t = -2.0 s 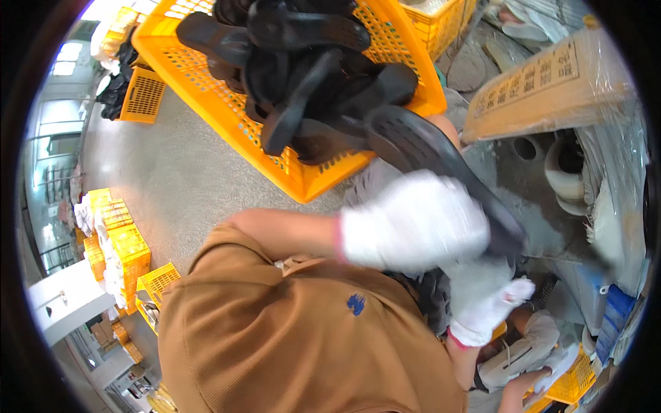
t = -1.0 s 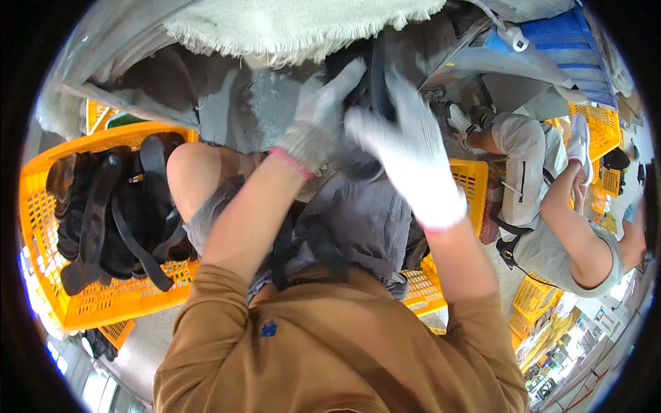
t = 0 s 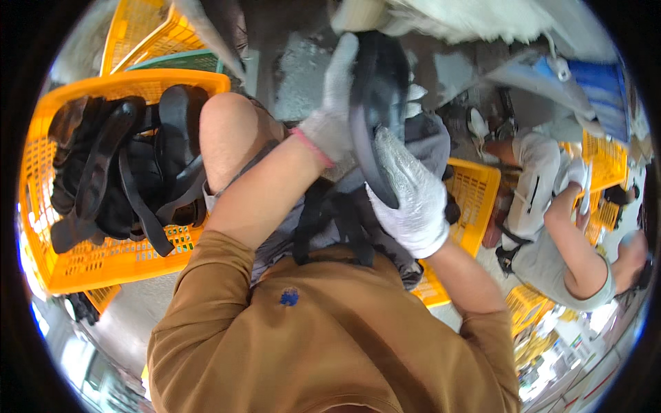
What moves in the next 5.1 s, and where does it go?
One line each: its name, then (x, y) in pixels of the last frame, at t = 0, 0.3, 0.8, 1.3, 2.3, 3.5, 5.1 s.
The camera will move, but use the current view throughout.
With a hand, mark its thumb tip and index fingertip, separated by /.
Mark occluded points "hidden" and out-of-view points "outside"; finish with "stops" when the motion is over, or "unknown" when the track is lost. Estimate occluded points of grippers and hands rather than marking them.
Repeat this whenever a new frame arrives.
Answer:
black shoe sole: (378, 114) (378, 105) (380, 129) (388, 95) hidden hidden hidden
black shoe sole: (139, 204) (139, 204) (139, 204) (139, 204) (223, 223) (457, 68) (381, 111)
left hand: (344, 28)/(390, 47) (360, 36)/(371, 43) (342, 42)/(381, 50) (340, 53)/(390, 64) (295, 219)/(283, 200) (428, 31)/(431, 38) (344, 16)/(392, 31)
right hand: (374, 171)/(377, 131) (357, 53)/(370, 49) (343, 167)/(380, 110) (342, 108)/(368, 73) (328, 227)/(326, 163) (453, 96)/(501, 69) (346, 141)/(375, 94)

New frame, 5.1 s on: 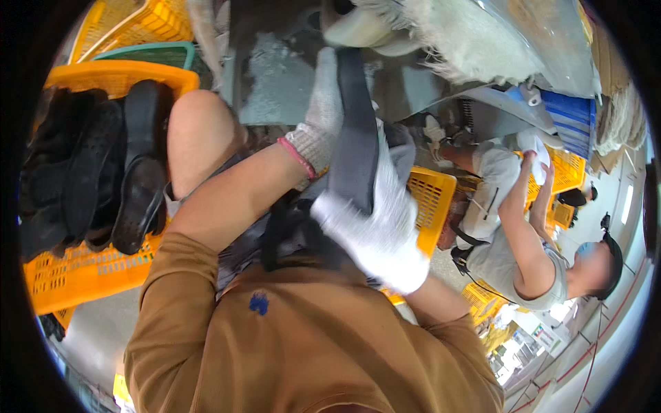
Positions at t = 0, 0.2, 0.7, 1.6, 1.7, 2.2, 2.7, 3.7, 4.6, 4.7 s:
black shoe sole: (354, 134) (364, 83) (357, 102) hidden hidden hidden hidden hidden hidden hidden
black shoe sole: (93, 170) (93, 170) (93, 170) (353, 160) (375, 161) (320, 103) (349, 69) (339, 125) (352, 98) (348, 116)
left hand: (326, 31)/(371, 51) (336, 39)/(351, 45) (324, 39)/(359, 53) (340, 121)/(358, 128) (373, 115)/(386, 120) (349, 107)/(338, 78) (351, 60)/(314, 34) (308, 43)/(343, 51) (364, 86)/(355, 63) (305, 65)/(340, 63)
right hand: (324, 167)/(351, 119) (346, 117)/(371, 99) (326, 120)/(338, 83) (390, 233)/(388, 214) (408, 233)/(412, 213) (411, 63)/(403, 60) (416, 69)/(422, 66) (334, 95)/(340, 85) (333, 90)/(349, 75) (319, 108)/(333, 89)

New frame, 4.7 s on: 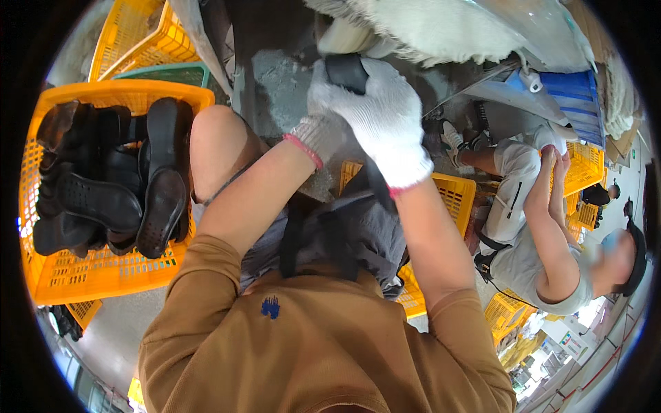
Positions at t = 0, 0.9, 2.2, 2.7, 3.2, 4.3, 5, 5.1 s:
black shoe sole: (167, 142) (121, 137) (426, 103) (405, 125) (358, 105) (357, 125) hidden hidden
black shoe sole: (161, 213) (161, 213) (161, 213) (161, 213) (161, 213) (161, 213) (165, 201) (141, 188)
left hand: (313, 70)/(346, 65) (139, 121)/(120, 116) (399, 75)/(395, 76) (411, 90)/(399, 85) (332, 46)/(362, 57) (316, 60)/(350, 60) (159, 185)/(152, 177) (138, 176)/(135, 168)
right hand: (321, 102)/(335, 86) (417, 181)/(426, 152) (412, 119)/(428, 86) (405, 82)/(418, 61) (351, 146)/(363, 118) (321, 94)/(347, 70) (433, 224)/(445, 201) (432, 208)/(443, 184)

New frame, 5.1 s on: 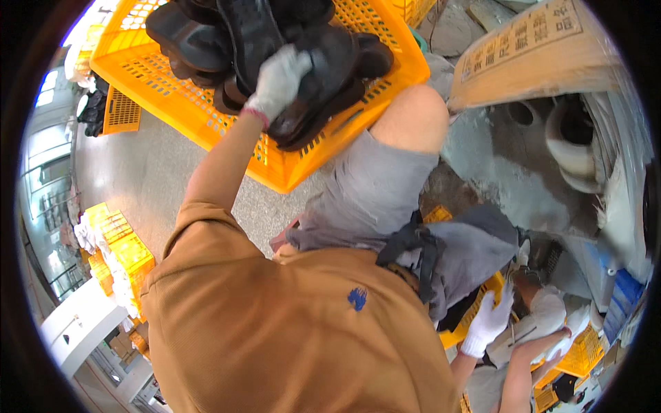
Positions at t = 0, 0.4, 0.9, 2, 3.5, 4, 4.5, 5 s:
black shoe sole: (313, 77) (541, 270) (546, 186) (547, 210) (526, 192) (490, 303) hidden hidden
black shoe sole: (251, 41) (251, 41) (251, 41) (251, 41) (251, 41) (297, 30) (474, 230) (571, 214)
left hand: (312, 66)/(313, 57) (532, 230)/(540, 213) (531, 158)/(507, 122) (552, 184)/(549, 201) (517, 119)/(538, 149) (343, 54)/(349, 24) (481, 211)/(503, 196) (558, 160)/(550, 164)
right hand: (489, 294)/(509, 284) (531, 315)/(533, 305) (564, 196)/(564, 189) (522, 243)/(539, 225) (511, 185)/(537, 168) (474, 314)/(497, 305) (506, 276)/(508, 263) (545, 238)/(561, 235)

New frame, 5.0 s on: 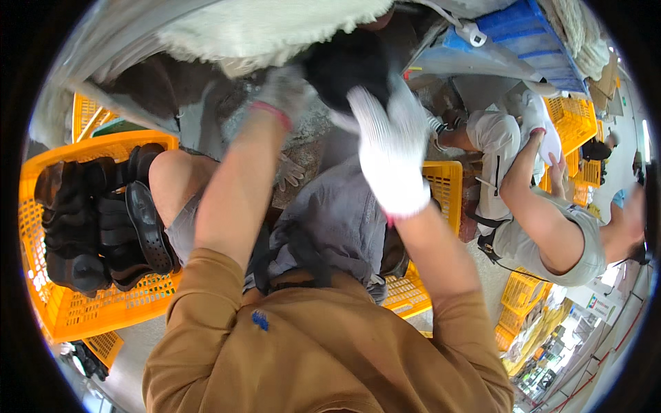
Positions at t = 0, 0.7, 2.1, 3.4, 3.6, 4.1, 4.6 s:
black shoe sole: (349, 70) (330, 66) (256, 130) hidden hidden hidden hidden
black shoe sole: (149, 227) (149, 227) (149, 227) (148, 220) (118, 232) (370, 157) (298, 117)
left hand: (310, 47)/(320, 54) (315, 56)/(299, 61) (250, 57)/(293, 50) (147, 208)/(130, 207) (117, 211)/(109, 214) (341, 119)/(347, 121) (298, 110)/(293, 93)
right hand: (355, 120)/(373, 95) (363, 56)/(373, 49) (249, 160)/(279, 108) (423, 226)/(435, 207) (394, 202)/(401, 175) (412, 203)/(430, 176) (331, 71)/(328, 59)

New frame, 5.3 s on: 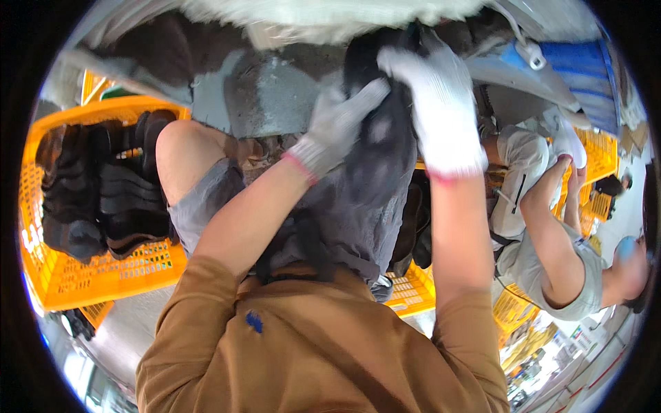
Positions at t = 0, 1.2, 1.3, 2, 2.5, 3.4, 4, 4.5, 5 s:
black shoe sole: (378, 116) (305, 134) (308, 126) (313, 117) hidden hidden hidden hidden hidden
black shoe sole: (168, 201) (168, 201) (168, 201) (168, 201) (153, 199) (344, 59) (344, 52) (357, 84) (321, 92)
left hand: (384, 70)/(383, 74) (301, 50)/(342, 52) (301, 53)/(343, 54) (306, 60)/(322, 63) (145, 184)/(140, 190) (308, 49)/(283, 47) (326, 45)/(303, 40) (350, 56)/(377, 69) (313, 50)/(341, 56)
right hand: (382, 81)/(394, 52) (287, 177)/(322, 119) (291, 180)/(330, 119) (319, 147)/(325, 91) (433, 202)/(436, 182) (377, 63)/(386, 44) (380, 41)/(400, 26) (365, 147)/(366, 116) (284, 109)/(302, 95)

